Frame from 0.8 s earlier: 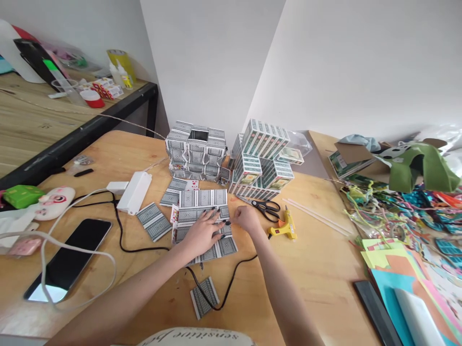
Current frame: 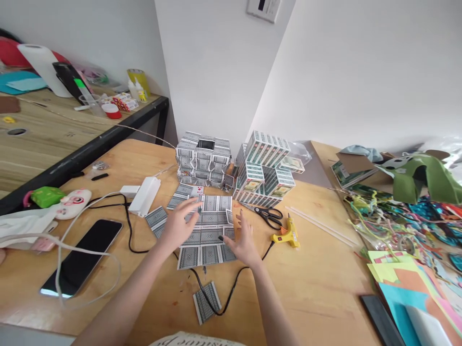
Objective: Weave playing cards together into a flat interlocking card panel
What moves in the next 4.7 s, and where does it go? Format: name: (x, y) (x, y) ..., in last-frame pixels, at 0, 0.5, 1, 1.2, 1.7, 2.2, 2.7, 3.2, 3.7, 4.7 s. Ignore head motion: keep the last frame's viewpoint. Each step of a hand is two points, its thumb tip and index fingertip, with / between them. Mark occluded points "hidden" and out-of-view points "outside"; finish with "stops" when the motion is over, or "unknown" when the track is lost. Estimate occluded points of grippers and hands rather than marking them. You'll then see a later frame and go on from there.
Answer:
woven playing card panel: (207, 229) (207, 227) (220, 229) (222, 227) (224, 227) (223, 228) (224, 228) (224, 228) (224, 228) (213, 228)
playing card with gray patterned back: (180, 196) (180, 196) (180, 196) (180, 196) (180, 196) (180, 196) (187, 196) (220, 232) (246, 227) (256, 226)
left hand: (198, 213)/(204, 205) (187, 231)/(187, 204) (204, 224)/(205, 205) (207, 223)/(212, 206) (210, 225)/(213, 207) (183, 207)/(182, 196) (181, 203)/(183, 198) (217, 229)/(218, 228) (222, 226)/(228, 225) (231, 239)/(233, 222)
right hand: (227, 236)/(241, 211) (225, 237)/(232, 210) (241, 232)/(243, 214) (242, 231)/(234, 218) (250, 230)/(249, 214) (249, 231)/(250, 220) (260, 226)/(263, 217) (235, 220)/(234, 214) (247, 224)/(261, 213) (262, 222)/(260, 215)

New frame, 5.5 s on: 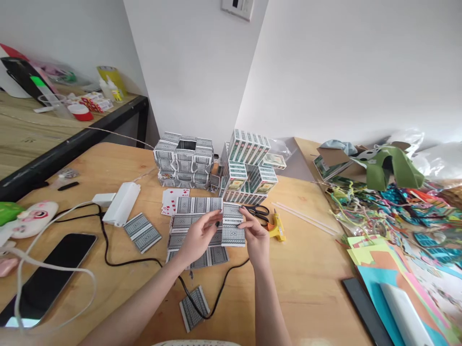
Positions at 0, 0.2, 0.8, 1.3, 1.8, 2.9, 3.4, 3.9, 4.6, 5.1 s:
playing card with gray patterned back: (232, 225) (230, 227) (220, 225) (220, 228) (222, 228) (220, 226) (218, 231) (218, 225) (237, 223) (242, 229)
left hand: (218, 224)/(222, 212) (217, 219)/(221, 213) (211, 212)/(210, 205) (210, 213)/(213, 211) (216, 206)/(218, 210) (211, 210)/(212, 209) (209, 215)/(210, 214) (208, 206)/(213, 210) (216, 215)/(219, 209) (224, 240)/(228, 222)
right hand: (243, 226)/(239, 229) (240, 229)/(236, 234) (232, 229)/(230, 222) (232, 226)/(228, 223) (232, 228)/(227, 222) (219, 239)/(222, 217) (217, 244)/(219, 221) (218, 237)/(223, 217) (238, 224)/(239, 217) (244, 227)/(246, 218)

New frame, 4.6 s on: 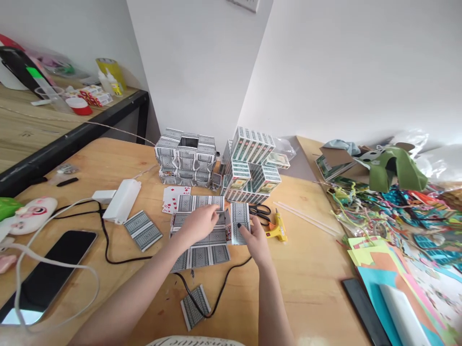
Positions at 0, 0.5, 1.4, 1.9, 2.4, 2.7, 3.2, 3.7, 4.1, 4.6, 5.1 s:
playing card with gray patterned back: (240, 223) (244, 228) (246, 222) (245, 222) (251, 219) (250, 219) (251, 223) (244, 228) (241, 233) (245, 230) (245, 229)
left hand: (218, 214)/(221, 208) (225, 239)/(229, 221) (226, 240)/(231, 223) (225, 239)/(232, 223) (225, 239)/(232, 224) (226, 240)/(231, 224) (226, 239)/(232, 223) (224, 238)/(233, 225) (225, 238)/(232, 225) (226, 236)/(232, 227) (228, 235)/(233, 225)
right hand: (241, 224)/(241, 217) (246, 226)/(247, 218) (248, 219)/(250, 204) (247, 220)/(248, 205) (252, 222)/(252, 214) (258, 224)/(254, 222) (257, 225)/(251, 223) (245, 226)/(245, 220) (240, 231)/(241, 229) (249, 224)/(248, 221) (248, 222)/(246, 215)

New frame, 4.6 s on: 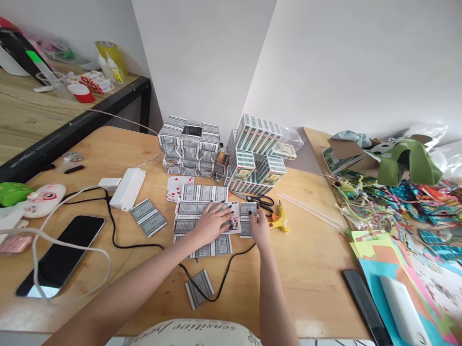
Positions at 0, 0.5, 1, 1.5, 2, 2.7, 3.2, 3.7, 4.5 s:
right hand: (251, 214)/(250, 211) (251, 212)/(249, 205) stops

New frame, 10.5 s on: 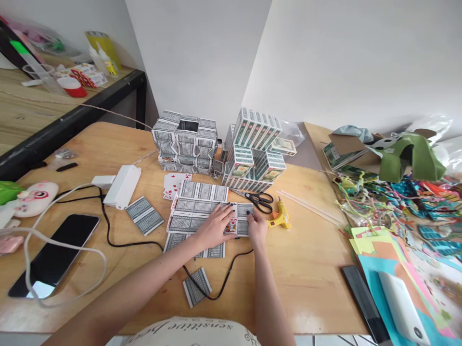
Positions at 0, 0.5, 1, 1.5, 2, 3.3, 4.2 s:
playing card with gray patterned back: (245, 220) (244, 218) (244, 218) (243, 218) (242, 217) (239, 218) (236, 217)
left hand: (238, 237)/(238, 215) (237, 236)/(237, 216) (237, 236)/(237, 216) (236, 235)/(237, 216) (235, 234)/(237, 216) (217, 223)/(223, 211) (218, 222)/(224, 211)
right hand: (249, 215)/(246, 210) (248, 211)/(247, 206) (248, 210)/(248, 201) (246, 211)/(248, 201) (243, 210)/(248, 199) (242, 210)/(248, 198) (239, 210)/(243, 198)

